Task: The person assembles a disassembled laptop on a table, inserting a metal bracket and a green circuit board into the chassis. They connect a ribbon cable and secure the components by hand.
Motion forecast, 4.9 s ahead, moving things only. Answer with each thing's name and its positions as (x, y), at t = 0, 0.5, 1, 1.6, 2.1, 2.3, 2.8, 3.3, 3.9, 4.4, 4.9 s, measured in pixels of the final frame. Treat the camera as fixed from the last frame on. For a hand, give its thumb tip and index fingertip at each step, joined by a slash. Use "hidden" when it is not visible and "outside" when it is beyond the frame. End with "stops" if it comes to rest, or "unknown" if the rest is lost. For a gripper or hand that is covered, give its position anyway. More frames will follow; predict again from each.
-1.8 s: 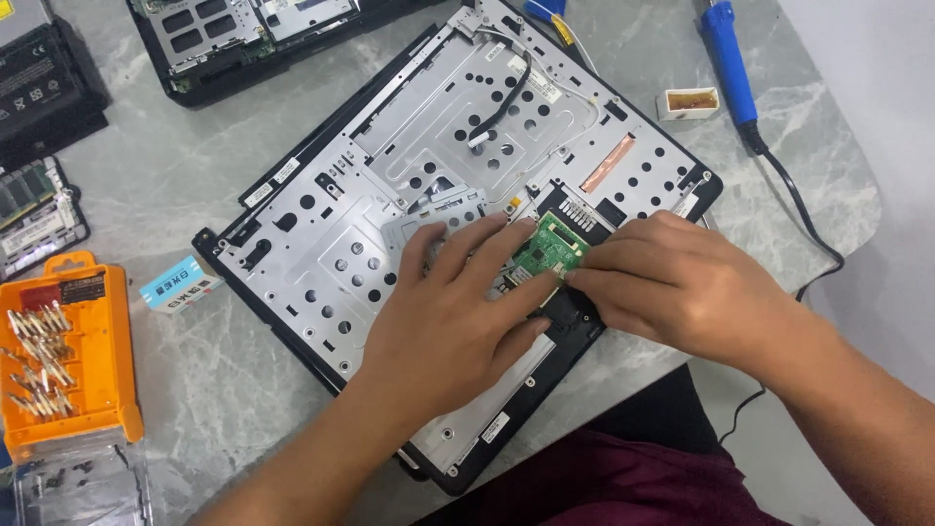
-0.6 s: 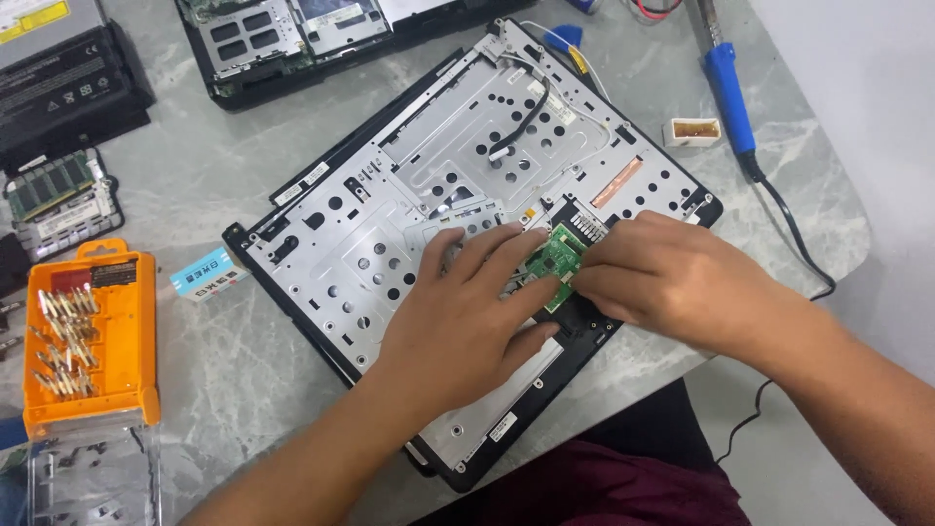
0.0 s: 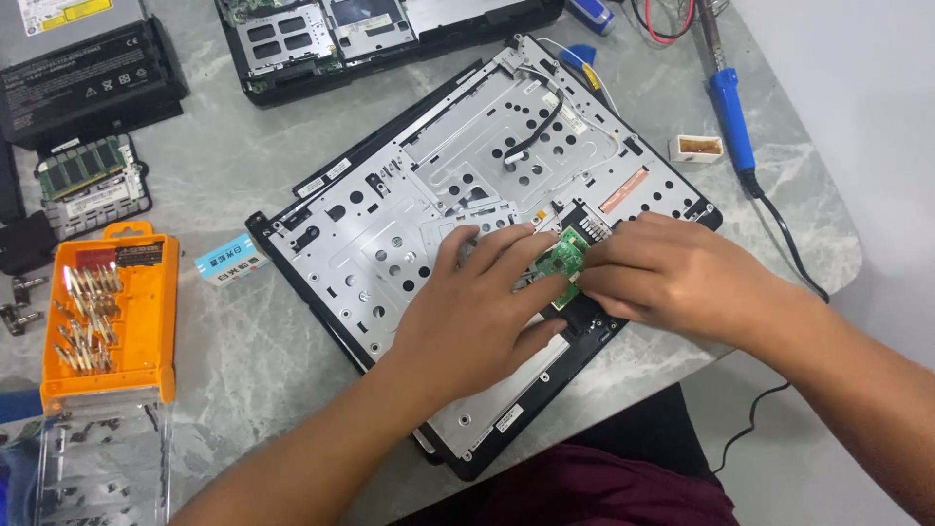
right hand: (588, 294)/(585, 279) (594, 304)/(580, 282) (589, 291)/(584, 277) (591, 282)/(580, 281) (585, 286)/(584, 270) (594, 275)/(582, 273) (589, 279)/(582, 271) (583, 281)/(581, 272) (583, 280)/(581, 270) (589, 275)/(578, 272) (596, 305)/(581, 261)

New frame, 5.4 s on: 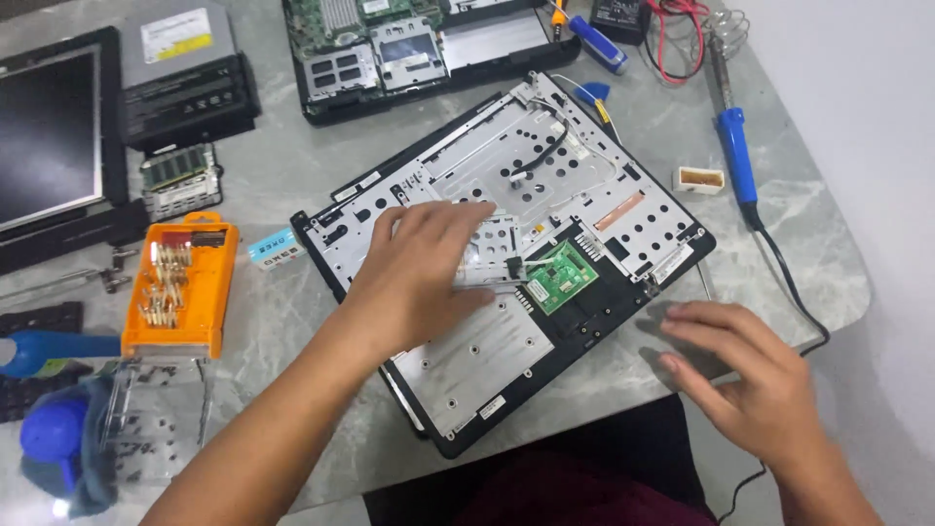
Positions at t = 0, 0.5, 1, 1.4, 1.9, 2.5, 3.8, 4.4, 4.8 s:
perforated metal bracket: (482, 251) (478, 247) (472, 258) (545, 301) (607, 264) (632, 364) (574, 279) (570, 281) (555, 281)
left hand: (486, 297)/(492, 207) (487, 300)/(489, 198) (492, 263)/(475, 209) (525, 277)/(514, 273) (582, 316)/(534, 232) (581, 317)/(610, 319) (572, 324)/(508, 255) (584, 330)/(508, 263) (563, 323)/(505, 261)
right hand: (664, 359)/(666, 329) (679, 364)/(675, 349) (708, 386)/(710, 372) (616, 347)/(616, 257) (649, 298)/(665, 263) (646, 303)/(661, 310) (627, 306)/(613, 254) (601, 317)/(597, 271) (577, 316)/(574, 271)

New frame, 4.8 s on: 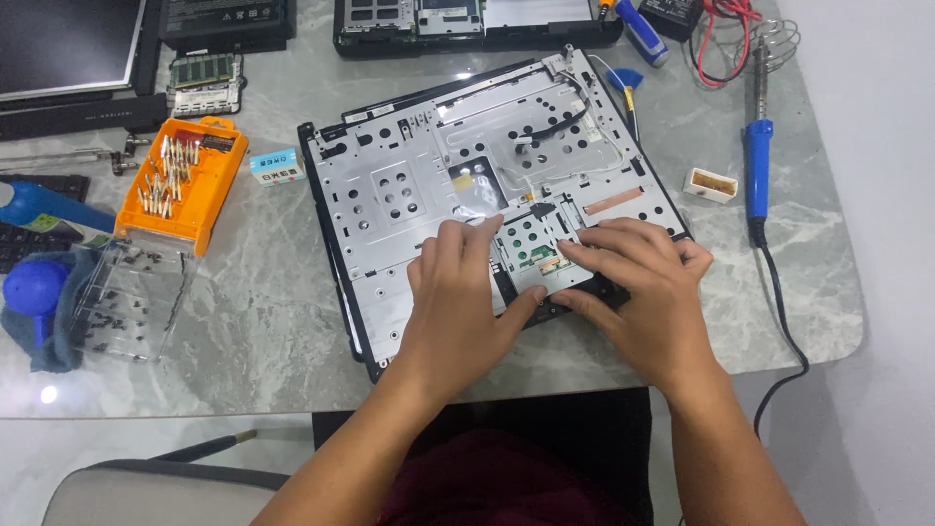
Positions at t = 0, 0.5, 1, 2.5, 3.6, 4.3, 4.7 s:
silver and black laptop top case: (495, 209) (492, 198) (489, 198) (475, 188) stops
perforated metal bracket: (541, 250) (539, 251) (529, 249) (506, 248) stops
left hand: (539, 292)/(496, 219) (522, 317)/(496, 208) (502, 298)/(496, 224) (494, 290)/(481, 232) stops
right hand: (557, 291)/(563, 245) (562, 302)/(565, 266) (543, 287)/(538, 247) (523, 295)/(510, 239) (498, 245)/(507, 236) stops

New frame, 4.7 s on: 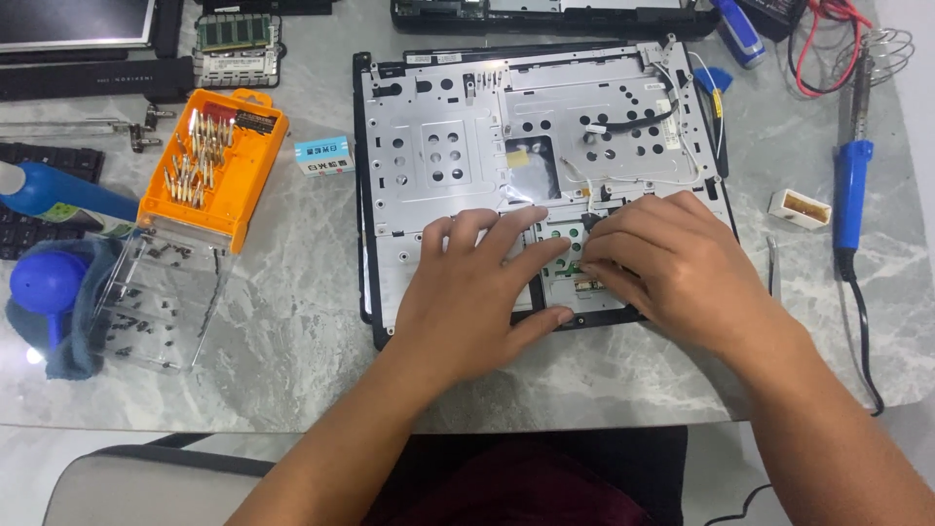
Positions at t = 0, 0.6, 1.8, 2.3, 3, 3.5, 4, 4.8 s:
left hand: (567, 313)/(561, 244) (570, 317)/(567, 255) (571, 317)/(564, 249) (572, 315)/(558, 245) (571, 317)/(557, 242) (571, 319)/(558, 243) (562, 319)/(571, 233) (584, 328)/(572, 244)
right hand: (582, 264)/(585, 255) (582, 259)/(590, 252) (589, 285)/(579, 265) (582, 281)/(583, 271) (586, 274)/(578, 272) (581, 277)/(576, 271) (587, 269)/(587, 269) (590, 276)/(590, 268)

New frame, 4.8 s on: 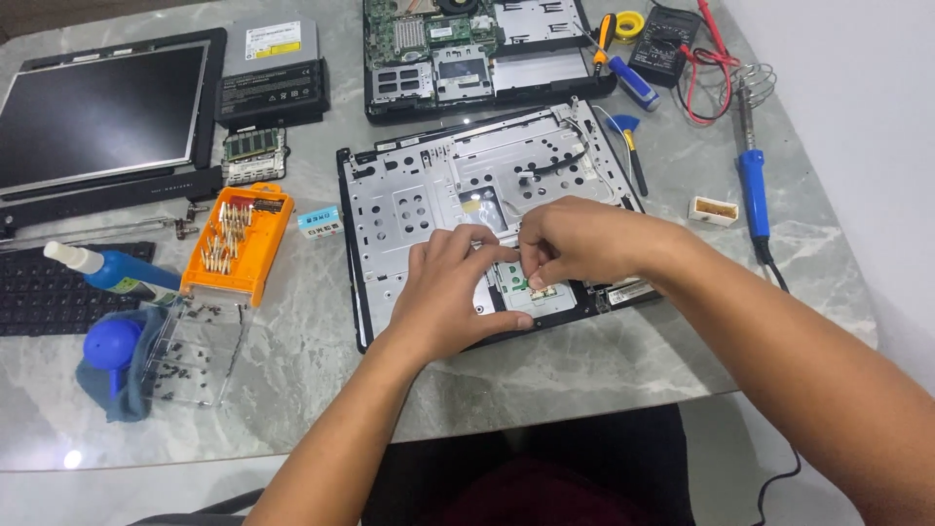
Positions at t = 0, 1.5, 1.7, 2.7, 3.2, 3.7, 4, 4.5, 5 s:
short ribbon cable: (530, 281) (530, 281) (530, 282) (530, 280) (531, 285) (531, 283) (529, 267) (528, 281) (564, 290)
left hand: (532, 325)/(515, 260) (530, 324)/(518, 259) (533, 324)/(520, 263) (529, 324)/(526, 291) (529, 325)/(526, 293) (529, 325)/(524, 290) (525, 294)/(524, 263) (516, 279)/(537, 259) (544, 293)/(550, 307)
right hand: (534, 284)/(536, 279) (536, 279)/(540, 281) (536, 281)/(538, 279) (534, 272)/(541, 275) (535, 288)/(544, 281) (532, 287)/(541, 283) (535, 274)/(538, 272) (532, 276)/(522, 276) (582, 289)/(576, 286)

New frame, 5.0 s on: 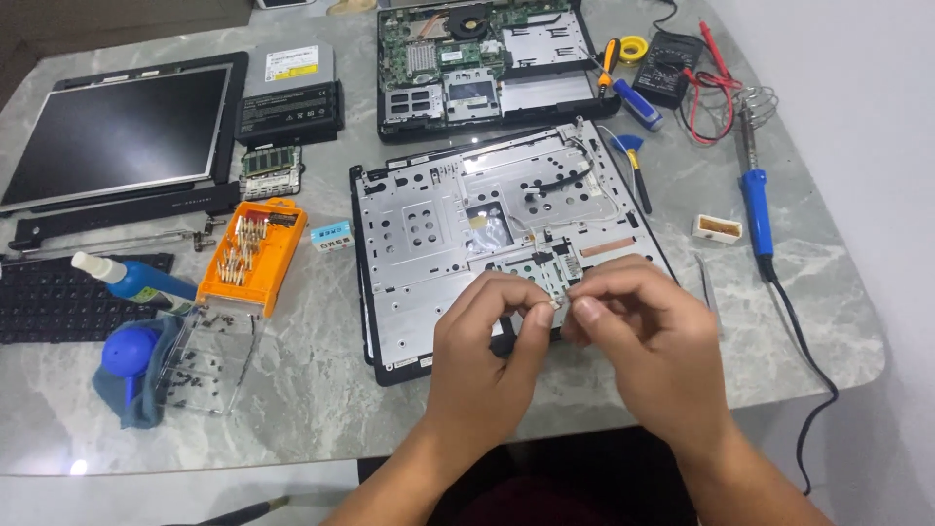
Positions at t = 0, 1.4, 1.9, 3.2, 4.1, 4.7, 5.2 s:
short ribbon cable: (562, 302) (569, 318) (574, 319) hidden (556, 310) stops
left hand: (542, 305)/(549, 319) (560, 321)/(563, 329) (570, 324)/(571, 336) (572, 383)/(571, 403) (553, 318)/(521, 268) (552, 312)/(520, 278) (549, 313)/(514, 277)
right hand: (581, 302)/(575, 298) (579, 322)/(574, 315) (595, 325)/(579, 323) (569, 410)/(580, 396) (675, 289)/(682, 254) (576, 327)/(568, 298) (572, 328)/(562, 307)

